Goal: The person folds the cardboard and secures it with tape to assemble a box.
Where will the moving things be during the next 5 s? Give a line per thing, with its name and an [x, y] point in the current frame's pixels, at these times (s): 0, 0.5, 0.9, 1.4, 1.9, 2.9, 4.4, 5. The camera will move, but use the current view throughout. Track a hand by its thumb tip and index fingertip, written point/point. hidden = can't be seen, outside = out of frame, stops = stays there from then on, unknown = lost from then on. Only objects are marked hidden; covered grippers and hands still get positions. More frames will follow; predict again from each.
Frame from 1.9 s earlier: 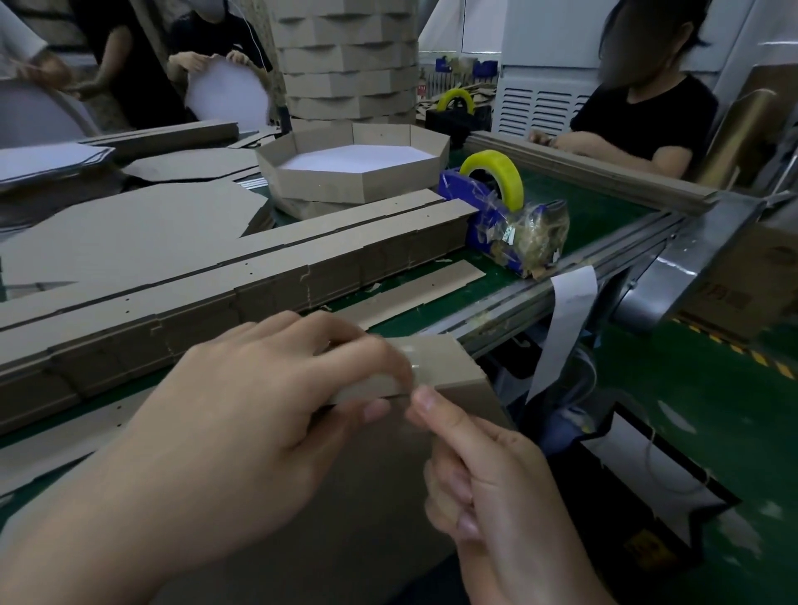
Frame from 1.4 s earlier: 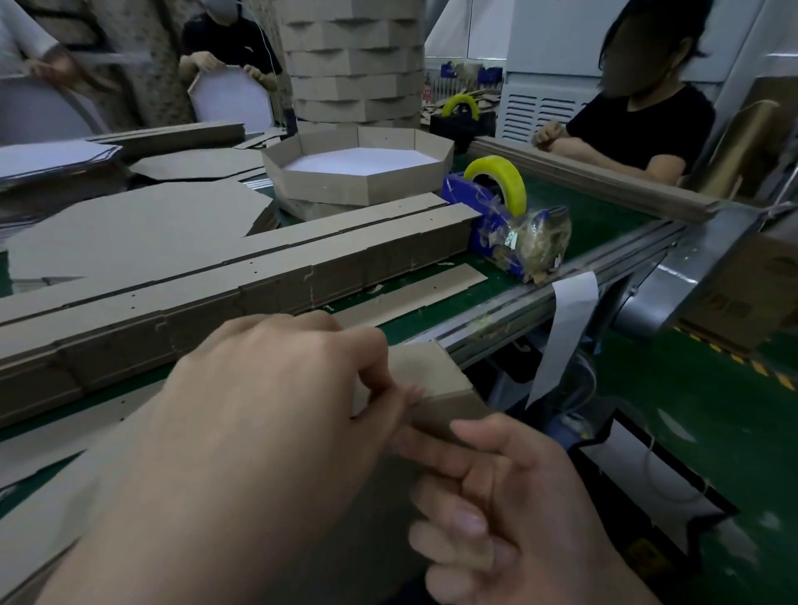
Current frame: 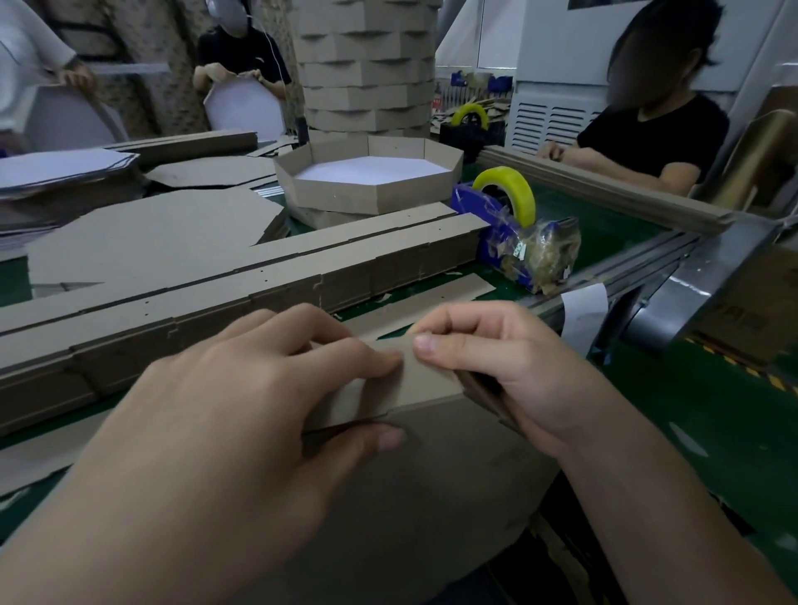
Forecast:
octagonal cardboard tray: [374, 505] [339, 526] [328, 570] [331, 550] [326, 552] [327, 571] [323, 560] [326, 553]
left hand: [408, 440]/[405, 368] [413, 398]/[397, 347] [404, 403]/[386, 332] [392, 389]/[373, 338] [393, 390]/[374, 338] [394, 405]/[385, 362] [398, 397]/[407, 363] [404, 398]/[413, 361]
right hand: [416, 350]/[405, 361] [541, 204]/[536, 210] [539, 214]/[549, 225] [538, 218]/[545, 220] [573, 215]/[582, 216] [423, 316]/[433, 345] [545, 187]/[546, 207] [563, 216]/[570, 215]

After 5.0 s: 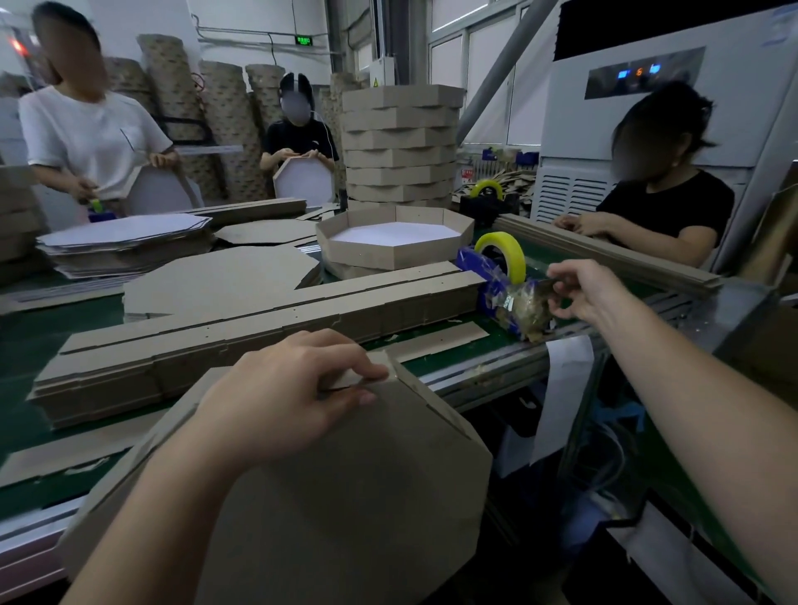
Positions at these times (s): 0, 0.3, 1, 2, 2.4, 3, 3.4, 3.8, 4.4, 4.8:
octagonal cardboard tray: [312, 499] [314, 497] [291, 512] [293, 510] [291, 510] [293, 517] [288, 522] [276, 521] [247, 508] hidden
left hand: [379, 395]/[389, 371] [379, 395]/[391, 370] [362, 393]/[347, 366] [369, 407]/[331, 379] [367, 404]/[370, 345] [361, 407]/[371, 367] [357, 409]/[366, 369] [339, 407]/[346, 372] [283, 398]/[294, 286] unknown
right hand: [546, 275]/[550, 274] [561, 294]/[567, 298] [555, 307]/[573, 315] [383, 360]/[387, 372] [385, 363]/[386, 377] [374, 378]/[400, 389] [366, 374]/[413, 386] [391, 353]/[413, 371] [326, 394]/[286, 266] unknown

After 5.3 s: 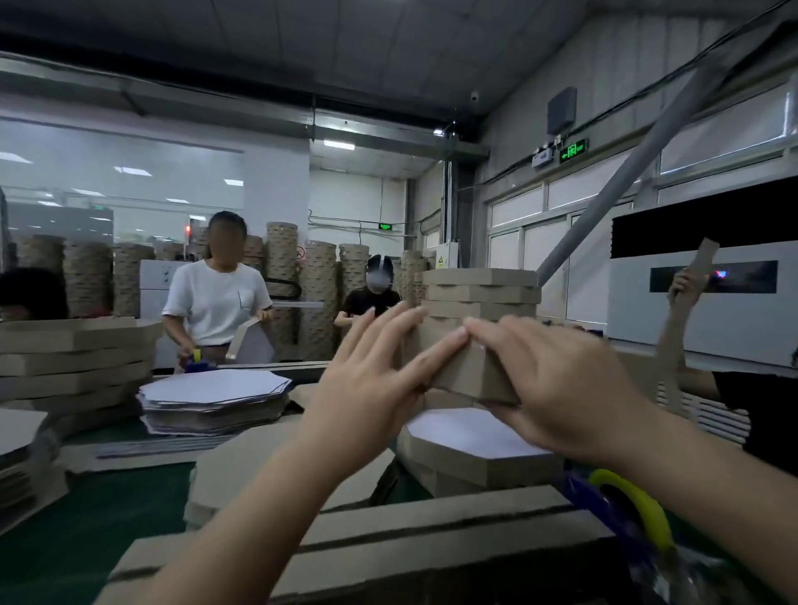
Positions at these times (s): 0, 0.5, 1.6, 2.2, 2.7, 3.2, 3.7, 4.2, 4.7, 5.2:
octagonal cardboard tray: [464, 359] [463, 385] [470, 411] [467, 411] [468, 410] [472, 411] [466, 417] stops
left hand: [424, 376]/[458, 322] [338, 479]/[361, 435] [347, 473]/[364, 467] [347, 479]/[361, 482] [354, 480]/[366, 484] [435, 424]/[451, 410] [413, 441]/[437, 409] [435, 437]/[446, 417] [435, 438]/[443, 430] [421, 438]/[436, 419]
right hand: [483, 394]/[479, 319] [464, 412]/[452, 388] [442, 451]/[435, 410] [438, 431]/[447, 436] [441, 430]/[444, 434] [453, 432]/[448, 433] [449, 437]/[448, 436] [448, 436]/[449, 438] stops

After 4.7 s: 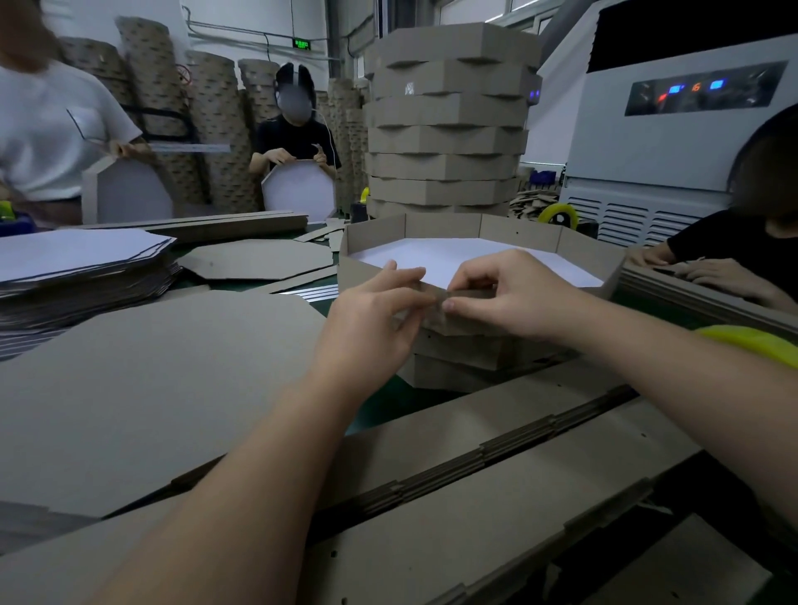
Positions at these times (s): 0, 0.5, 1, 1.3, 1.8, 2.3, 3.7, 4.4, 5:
flat octagonal cardboard panel: [137, 387] [137, 387] [137, 387] [137, 387] [137, 387] [137, 387] [136, 371] [35, 352] hidden
left hand: [418, 310]/[432, 296] [393, 311]/[418, 277] [389, 316]/[418, 277] [395, 314]/[420, 278] [393, 316]/[418, 274] [388, 311]/[418, 272] [172, 459]/[189, 433] [72, 391]/[115, 345] unknown
right hand: [440, 302]/[442, 303] [435, 298]/[449, 307] [418, 300]/[438, 306] [421, 295]/[439, 307] [414, 285]/[454, 304] [431, 315]/[452, 315] [229, 420]/[231, 392] [245, 301]/[264, 372] unknown

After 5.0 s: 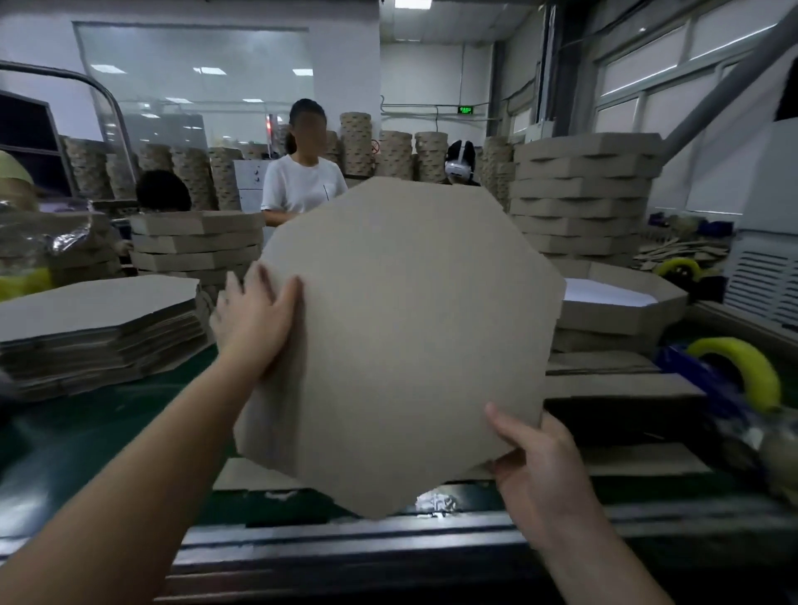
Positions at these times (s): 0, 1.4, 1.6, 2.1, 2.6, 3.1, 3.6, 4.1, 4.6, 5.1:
flat octagonal cardboard panel: [399, 343] [479, 549] [474, 538] [512, 523] [512, 523] [512, 523] [512, 523] [512, 523] [565, 541] [564, 536]
long creased cardboard strip: [598, 385] [476, 389] [479, 390] [467, 354] [609, 252] [674, 402] [679, 474] [603, 486] [564, 467] [571, 447]
left hand: [295, 279]/[264, 268] [383, 399]/[373, 375] [386, 407]/[371, 385] [402, 392]/[383, 344] [459, 406]/[432, 349] [483, 458]/[513, 391] [517, 478]/[545, 436] [529, 491]/[550, 454] [482, 463]/[450, 430] [556, 515]/[494, 462]
right hand: [481, 412]/[471, 386] [496, 435]/[495, 428] [487, 424]/[484, 426] [535, 353]/[512, 366] [678, 242]/[631, 245] outside outside [697, 503]/[679, 492] [599, 500]/[601, 452] [624, 488]/[618, 429]

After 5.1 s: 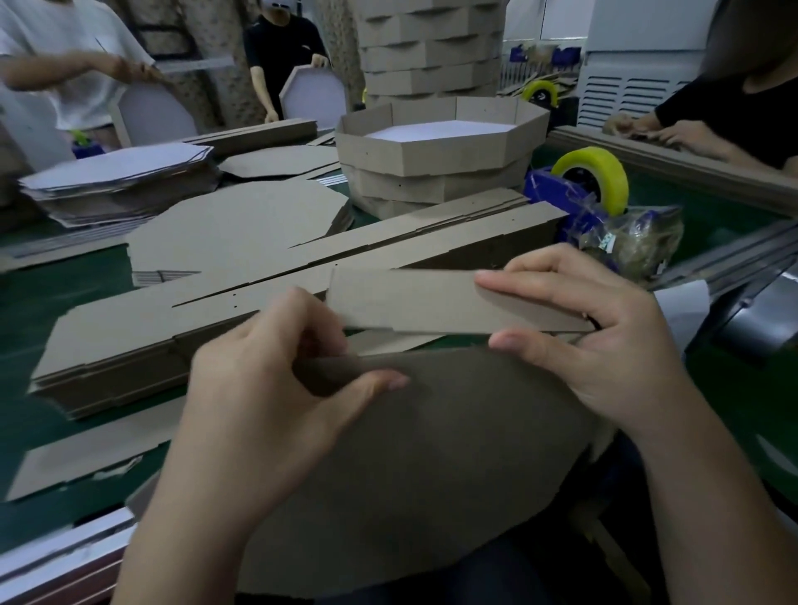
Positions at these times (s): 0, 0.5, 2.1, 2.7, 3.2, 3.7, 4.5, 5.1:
flat octagonal cardboard panel: [393, 462] [367, 460] [450, 454] [473, 422] [483, 408] [499, 405] [447, 451] [433, 443]
long creased cardboard strip: [443, 301] [412, 340] [462, 351] [485, 341] [488, 338] [494, 335] [480, 335] [476, 333]
left hand: [424, 387]/[342, 352] [401, 400]/[323, 262] [404, 386]/[428, 351] [442, 369]/[458, 361] [449, 371]/[472, 335] [458, 357]/[473, 326] [445, 361]/[453, 351] [437, 364]/[468, 353]
right hand: [495, 331]/[484, 266] [462, 364]/[455, 297] [453, 385]/[437, 327] [651, 198]/[650, 215] [671, 203]/[677, 201] [687, 247]/[686, 260] [475, 361]/[448, 371] [461, 367]/[436, 391]

